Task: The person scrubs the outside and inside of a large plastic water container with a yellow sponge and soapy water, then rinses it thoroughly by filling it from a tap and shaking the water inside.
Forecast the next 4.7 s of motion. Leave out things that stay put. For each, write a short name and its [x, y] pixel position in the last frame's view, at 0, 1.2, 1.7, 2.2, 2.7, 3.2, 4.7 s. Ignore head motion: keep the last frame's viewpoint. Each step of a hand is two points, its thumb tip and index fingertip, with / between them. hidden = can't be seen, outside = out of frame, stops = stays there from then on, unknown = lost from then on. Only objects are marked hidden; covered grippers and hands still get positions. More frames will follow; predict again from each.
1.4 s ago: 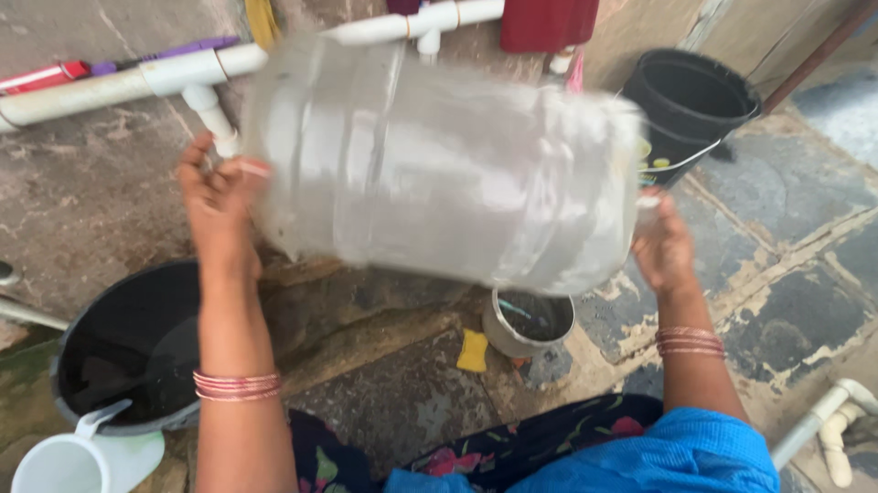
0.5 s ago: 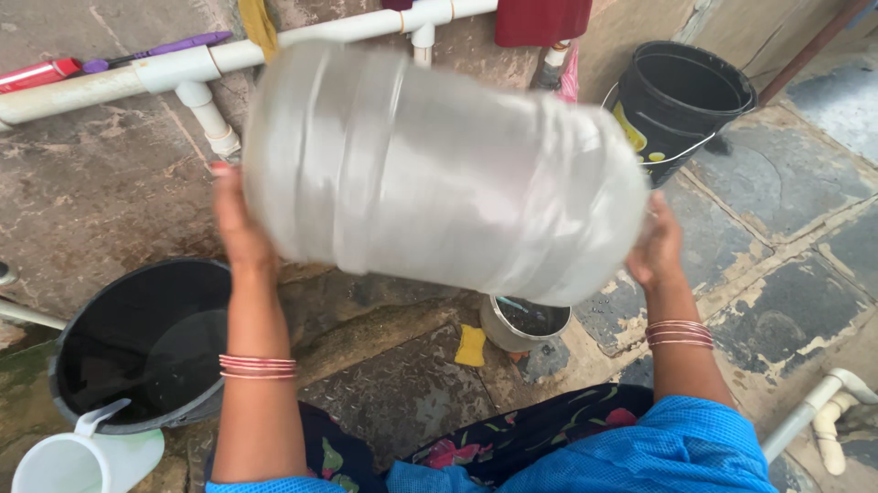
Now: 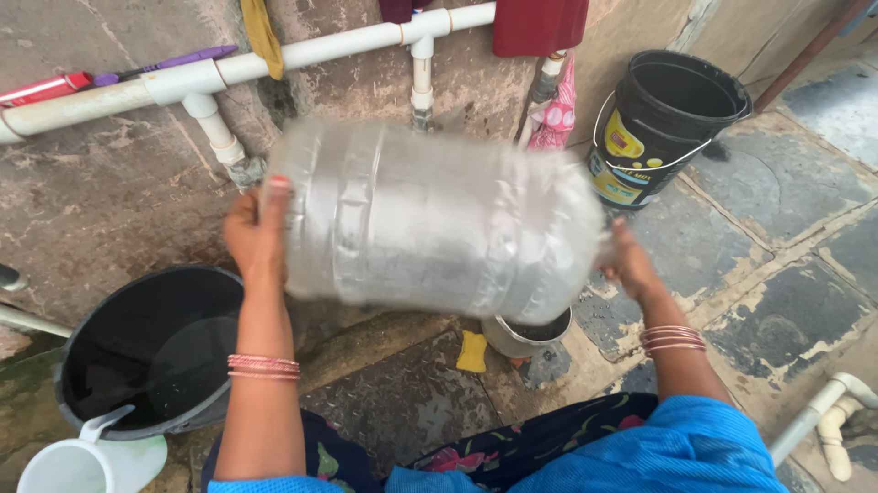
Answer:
large clear plastic water container: [436, 219] [431, 234] [435, 153] [438, 278] [443, 205] [439, 245] [429, 208]
left hand: [293, 190]/[275, 206] [271, 175]/[280, 210] [225, 167]/[245, 168] [306, 198]/[293, 229] [261, 168]/[286, 171] [260, 185]/[281, 208] [255, 182]/[263, 192]
right hand: [617, 217]/[587, 241] [614, 230]/[593, 237] [660, 201]/[638, 198] [598, 237]/[586, 258] [631, 218]/[607, 215] [619, 224]/[597, 246] [622, 212]/[595, 229]

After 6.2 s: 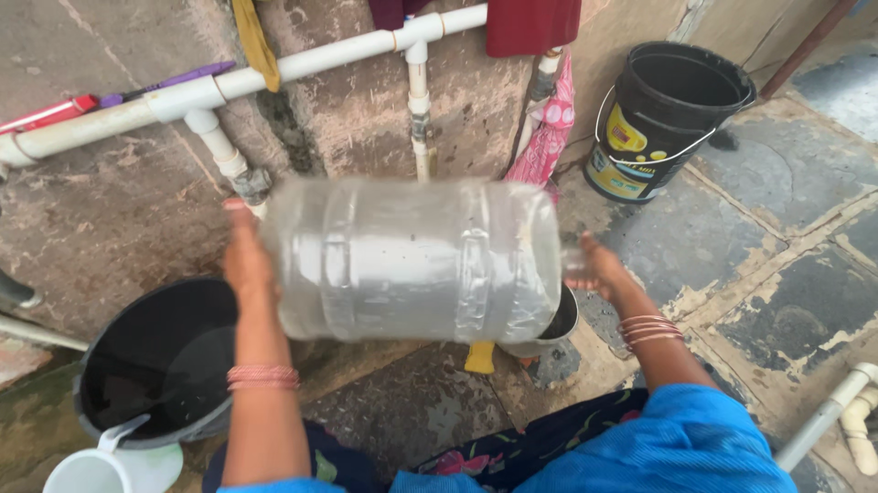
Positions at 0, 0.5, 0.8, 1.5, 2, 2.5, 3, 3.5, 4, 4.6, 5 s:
large clear plastic water container: [417, 260] [403, 232] [418, 271] [439, 278] [428, 206] [415, 223] [409, 228] [432, 202] [432, 253] [435, 271] [428, 181]
left hand: [233, 212]/[263, 237] [214, 201]/[246, 215] [250, 207]/[267, 245] [290, 202]/[294, 234] [222, 187]/[274, 194] [208, 205]/[256, 220] [217, 207]/[250, 212] [219, 206]/[253, 203] [229, 208]/[265, 205] [295, 215]/[295, 247] [200, 204]/[247, 189]
right hand: [585, 233]/[567, 256] [592, 221]/[571, 229] [585, 236]/[567, 266] [595, 242]/[578, 271] [618, 213]/[586, 217] [611, 220]/[589, 234] [605, 218]/[579, 229] [623, 202]/[603, 198] [614, 215]/[592, 229] [595, 245]/[581, 255] [651, 194]/[617, 195]

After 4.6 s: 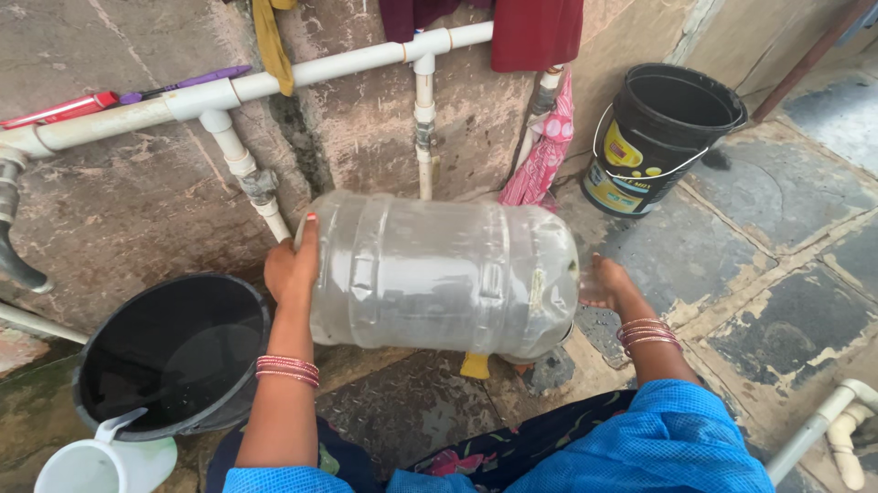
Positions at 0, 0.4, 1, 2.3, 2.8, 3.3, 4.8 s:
large clear plastic water container: [439, 275] [437, 185] [422, 199] [428, 261] [467, 206] [577, 180] [654, 143]
left hand: [305, 216]/[302, 247] [217, 200]/[262, 188] [201, 210]/[242, 206] [310, 216]/[282, 223] [433, 159]/[391, 61] [734, 90]/outside [586, 273]/[536, 254]
right hand: [596, 254]/[582, 263] [653, 204]/[620, 204] [615, 223]/[597, 225] [602, 243]/[587, 248] [564, 283]/[543, 273] [519, 229]/[501, 219] [577, 280]/[564, 272]

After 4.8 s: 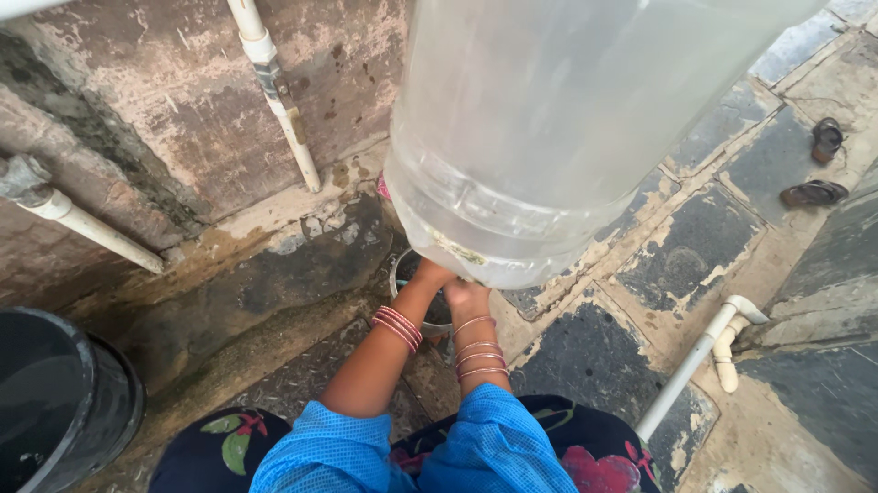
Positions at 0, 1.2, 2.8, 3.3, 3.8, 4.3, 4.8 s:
large clear plastic water container: [549, 89] [576, 24] outside [467, 33] [303, 86] [327, 59] outside
left hand: [482, 247]/[434, 225] [498, 206]/[451, 193] [512, 215]/[477, 187] [467, 220]/[435, 199] [406, 261]/[381, 232] [403, 258]/[382, 234] [474, 212]/[450, 191]
right hand: [477, 253]/[464, 244] [511, 214]/[494, 200] unknown

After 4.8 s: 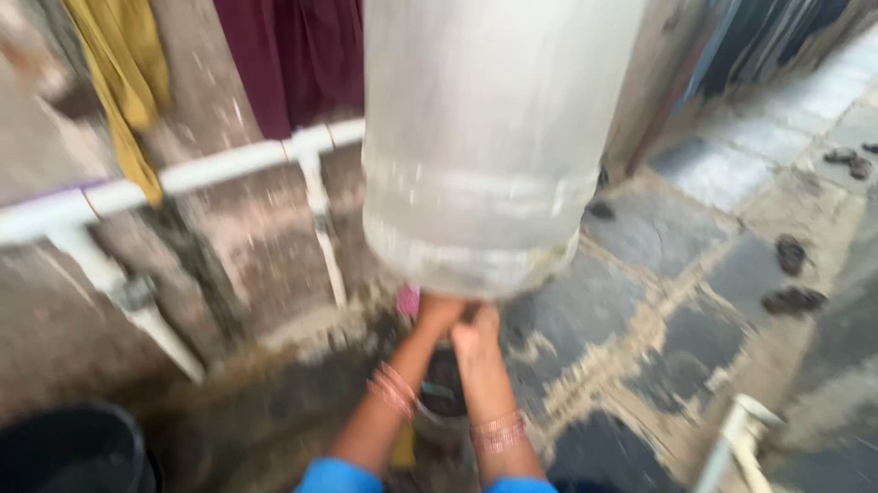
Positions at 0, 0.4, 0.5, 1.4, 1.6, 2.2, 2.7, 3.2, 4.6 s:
large clear plastic water container: [491, 116] [540, 149] [549, 143] [456, 143] [378, 151] [215, 389] [276, 386] [242, 406] [263, 412]
right hand: [482, 282]/[464, 267] [484, 281]/[469, 268] [484, 282]/[469, 270] [479, 309]/[476, 302] [456, 301]/[462, 296] [240, 332]/[261, 294] [250, 300]/[271, 297] [217, 319]/[225, 294] [241, 346]/[273, 273]

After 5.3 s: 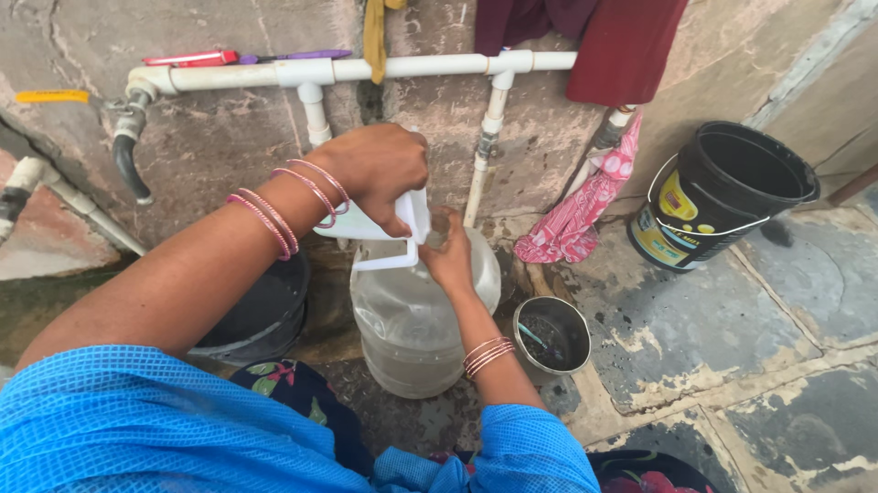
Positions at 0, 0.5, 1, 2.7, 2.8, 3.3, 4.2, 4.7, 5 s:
large clear plastic water container: [416, 315] [421, 312] [413, 316] [493, 233] [476, 216] [495, 239] [478, 251] [499, 182] [480, 248]
white plastic mug: [377, 216] [388, 182] [357, 177] [187, 272] stops
left hand: [402, 233]/[393, 186] [413, 231]/[415, 183] [405, 236]/[414, 209] [391, 311]/[421, 298] [367, 311]/[393, 294] [353, 164]/[357, 177] [373, 184]/[364, 186] [315, 147]/[347, 158] [361, 178]/[363, 184]
right hand: [416, 242]/[438, 207] [406, 241]/[439, 213] [404, 247]/[437, 211] [471, 44]/[506, 30] [502, 56]/[536, 35] [725, 258]/[686, 285] [638, 308]/[609, 316] [689, 288]/[673, 288] [632, 317]/[605, 327]

